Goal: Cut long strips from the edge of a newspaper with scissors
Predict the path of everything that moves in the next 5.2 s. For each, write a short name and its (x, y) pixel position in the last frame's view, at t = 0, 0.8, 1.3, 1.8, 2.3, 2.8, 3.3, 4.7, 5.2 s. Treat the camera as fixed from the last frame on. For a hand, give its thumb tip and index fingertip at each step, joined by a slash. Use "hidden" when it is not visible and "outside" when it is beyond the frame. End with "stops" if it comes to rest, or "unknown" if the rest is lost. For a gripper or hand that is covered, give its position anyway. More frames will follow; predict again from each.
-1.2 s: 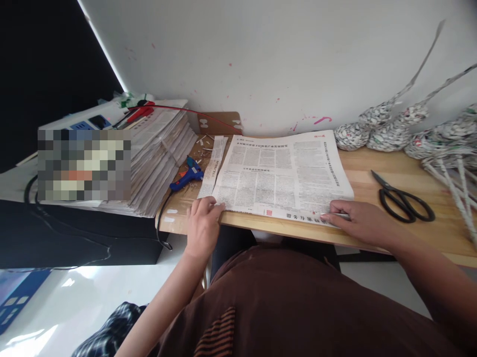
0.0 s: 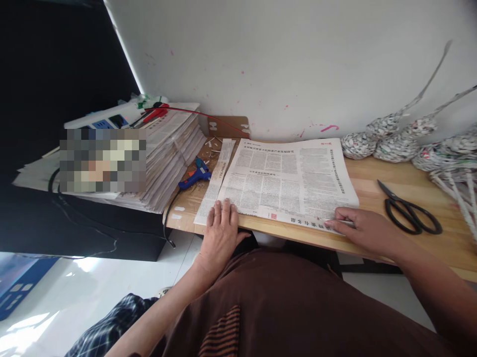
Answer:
left hand: (246, 232)/(234, 206) (244, 233)/(233, 205) (249, 245)/(252, 206) (255, 241)/(248, 207) (260, 246)/(269, 213) (267, 246)/(274, 214) (266, 244)/(285, 215) (237, 235)/(240, 205) (239, 236)/(251, 208)

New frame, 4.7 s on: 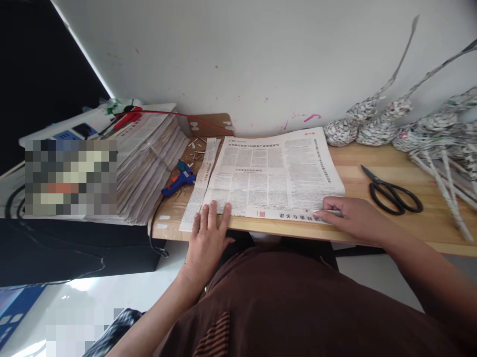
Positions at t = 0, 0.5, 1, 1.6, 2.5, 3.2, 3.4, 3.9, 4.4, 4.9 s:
left hand: (229, 238)/(229, 207) (231, 239)/(240, 209) (252, 241)/(256, 212) (270, 245)/(272, 212) (273, 243)/(287, 217) (279, 243)/(298, 217) (278, 243)/(302, 218) (278, 241)/(302, 217) (278, 243)/(302, 218) (280, 240)/(308, 219)
right hand: (316, 214)/(332, 219) (317, 213)/(333, 218) (318, 215)/(329, 220) (317, 215)/(329, 219) (324, 214)/(342, 220) (338, 208)/(342, 208) (346, 208)/(343, 206) (346, 209)/(340, 200) (345, 209)/(342, 211) (341, 212)/(340, 213)

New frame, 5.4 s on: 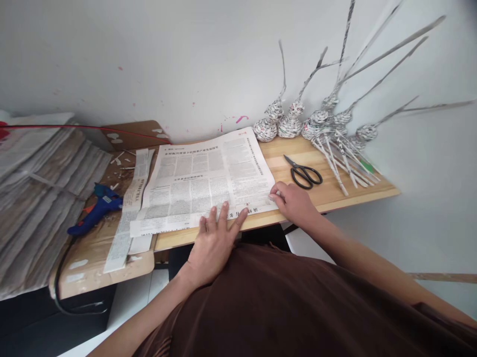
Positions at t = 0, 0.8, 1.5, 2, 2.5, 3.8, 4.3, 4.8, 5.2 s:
left hand: (228, 237)/(246, 210) (230, 242)/(239, 210) (229, 240)/(247, 212) (228, 239)/(246, 212) (228, 236)/(241, 215) (227, 236)/(246, 212) (217, 247)/(218, 216) (173, 253)/(169, 225) (169, 254)/(151, 228)
right hand: (273, 195)/(272, 195) (273, 194)/(272, 194) (274, 193)/(272, 193) (269, 213)/(262, 199) (250, 242)/(242, 217) (259, 238)/(252, 211) (261, 237)/(249, 213) (262, 231)/(249, 212) (262, 230)/(250, 211)

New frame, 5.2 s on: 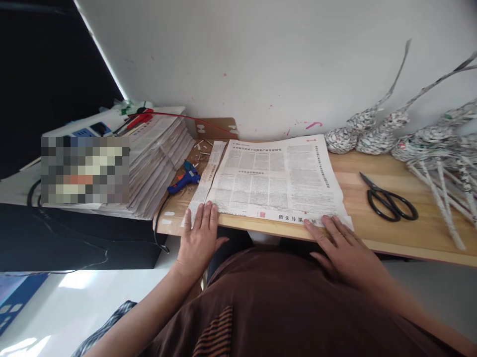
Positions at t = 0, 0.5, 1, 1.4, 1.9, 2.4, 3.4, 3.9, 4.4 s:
left hand: (224, 233)/(217, 206) (224, 228)/(217, 206) (252, 235)/(257, 213) (235, 232)/(238, 210) (256, 234)/(263, 212) (254, 231)/(268, 215) (245, 232)/(257, 211) (269, 236)/(284, 218) (246, 230)/(237, 204)
right hand: (314, 246)/(309, 222) (315, 244)/(310, 222) (314, 243)/(308, 221) (316, 244)/(308, 223) (280, 243)/(273, 220) (280, 240)/(273, 218) (345, 248)/(360, 218) (294, 243)/(286, 221) (330, 241)/(336, 214)

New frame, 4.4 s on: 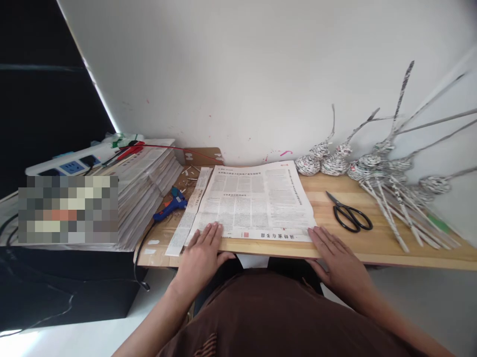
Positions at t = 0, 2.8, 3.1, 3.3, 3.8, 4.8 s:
left hand: (232, 253)/(223, 227) (323, 233)/(330, 221) (280, 244)/(288, 227) (242, 241)/(251, 226) (234, 238)/(250, 226) (241, 225)/(238, 211)
right hand: (308, 256)/(308, 229) outside (259, 266)/(251, 244) (301, 250)/(290, 233) (293, 244)/(286, 228) (287, 253)/(275, 245)

